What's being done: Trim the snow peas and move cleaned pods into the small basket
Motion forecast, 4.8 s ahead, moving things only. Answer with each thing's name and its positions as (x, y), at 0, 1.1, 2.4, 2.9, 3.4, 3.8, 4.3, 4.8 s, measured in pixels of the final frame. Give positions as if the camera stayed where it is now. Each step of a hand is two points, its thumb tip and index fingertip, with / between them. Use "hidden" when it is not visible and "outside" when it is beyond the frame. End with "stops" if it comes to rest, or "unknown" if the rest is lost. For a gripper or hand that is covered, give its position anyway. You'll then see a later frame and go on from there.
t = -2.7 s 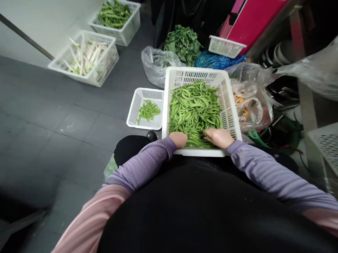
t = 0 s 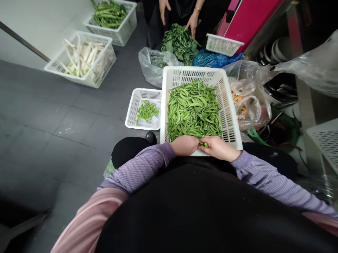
handful of snow peas: (204, 145) (222, 128) (221, 126) (201, 143) (240, 121) (218, 127) (207, 138) (212, 144)
left hand: (197, 146)/(195, 147) (196, 141)/(197, 144) (189, 141)/(189, 139) (194, 143)/(191, 147) (186, 145)/(185, 144) (194, 140)/(192, 143) (199, 139)/(198, 141) (197, 138)/(200, 134)
right hand: (198, 148)/(201, 149) (215, 132)/(216, 130) (209, 126)/(215, 126) (202, 139)/(201, 140) (230, 114)/(231, 117) (209, 130)/(211, 131) (198, 135)/(201, 134) (205, 144)/(204, 145)

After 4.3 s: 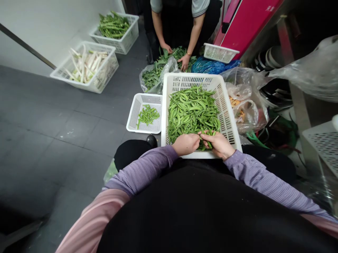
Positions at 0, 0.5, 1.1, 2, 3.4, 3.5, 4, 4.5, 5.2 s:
handful of snow peas: (206, 141) (212, 146) (225, 127) (205, 143) (207, 130) (208, 133) (205, 142) (207, 140) (213, 135)
left hand: (199, 141)/(198, 143) (197, 140)/(200, 137) (193, 144)/(194, 147) (197, 140)/(198, 144) (196, 131)/(196, 136) (194, 134)/(193, 138) (192, 145)/(192, 147) (196, 142)/(198, 146) (196, 145)/(198, 140)
right hand: (198, 137)/(201, 136) (205, 145)/(204, 147) (218, 122)/(218, 125) (205, 143)/(198, 140) (195, 135)/(200, 134) (204, 125)/(207, 128) (206, 145)/(203, 146) (203, 141)/(199, 141) (208, 133)/(209, 132)

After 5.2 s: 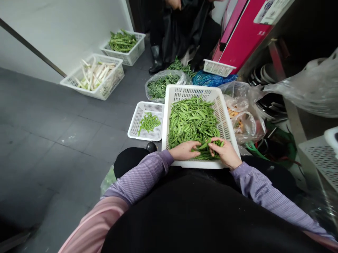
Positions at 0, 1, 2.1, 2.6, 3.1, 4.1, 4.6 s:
handful of snow peas: (212, 145) (221, 140) (206, 150) (207, 151) (221, 140) (206, 146) (161, 113)
left hand: (196, 154)/(197, 149) (190, 152)/(187, 154) (194, 152)/(196, 156) (195, 152)/(197, 157) (189, 158)/(194, 148) (192, 153)/(191, 156) (182, 156)/(185, 157)
right hand: (208, 143)/(208, 142) (213, 136)/(218, 139) (207, 149)/(205, 150) (203, 152)/(203, 150) (209, 139)/(214, 142) (203, 138)/(205, 139) (152, 102)/(155, 107)

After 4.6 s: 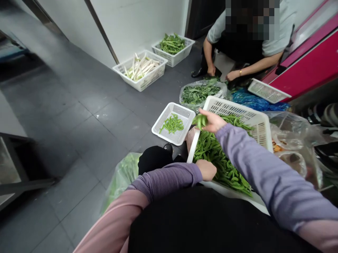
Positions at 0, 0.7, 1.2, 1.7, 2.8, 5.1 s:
handful of snow peas: hidden hidden (237, 174) (259, 171) (243, 167) (251, 193)
left hand: (209, 173)/(209, 174) (216, 172)/(212, 172) (230, 172)/(233, 179) (213, 176)/(217, 175) (207, 173)/(206, 171) (216, 171)/(223, 165)
right hand: (196, 108)/(196, 113) (231, 179)/(229, 178) (236, 178)/(241, 176) (251, 173)/(253, 170) (235, 163)/(234, 166) (247, 191)/(247, 191)

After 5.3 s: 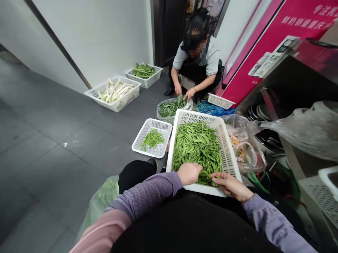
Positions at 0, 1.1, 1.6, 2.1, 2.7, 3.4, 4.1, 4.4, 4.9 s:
handful of snow peas: (214, 179) (224, 159) (217, 163) (210, 166) (209, 165) (207, 172) (208, 169) (206, 171) (237, 162)
left hand: (198, 172)/(201, 170) (191, 179)/(192, 179) (190, 179)/(190, 181) (198, 165)/(200, 169) (202, 167)/(202, 169) (201, 171)/(199, 173) (200, 175)/(197, 180) (202, 170)/(199, 174) (191, 177)/(193, 171)
right hand: (209, 179)/(210, 178) (222, 154)/(219, 155) (213, 159)/(214, 157) (208, 166)/(211, 167) (206, 166)/(202, 163) (206, 173)/(202, 171) (208, 167)/(205, 164) (200, 177)/(204, 176) (230, 154)/(231, 159)

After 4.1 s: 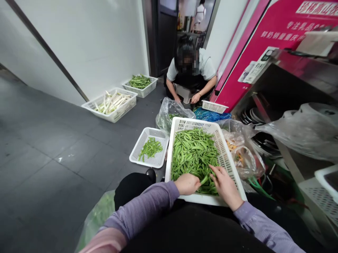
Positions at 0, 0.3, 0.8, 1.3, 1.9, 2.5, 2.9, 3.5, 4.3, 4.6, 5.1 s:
handful of snow peas: (208, 178) (206, 180) (237, 169) (219, 174) (205, 183) (207, 182) (206, 180) (210, 179) (211, 182) (242, 165) (225, 170)
left hand: (200, 185)/(197, 191) (202, 179)/(200, 183) (191, 187)/(194, 181) (196, 184)/(197, 185) (200, 179)/(200, 179) (200, 177)/(200, 178) (203, 174)/(199, 174) (205, 185)/(204, 178) (203, 176)/(205, 182) (192, 184)/(194, 187) unknown
right hand: (208, 176)/(205, 172) (200, 187)/(205, 186) (229, 161)/(231, 166) (216, 174)/(216, 174) (200, 185)/(199, 183) (203, 181)/(203, 184) (202, 179)/(202, 181) (209, 176)/(205, 175) (203, 181)/(208, 185) (237, 157)/(237, 164) (217, 174)/(215, 174)

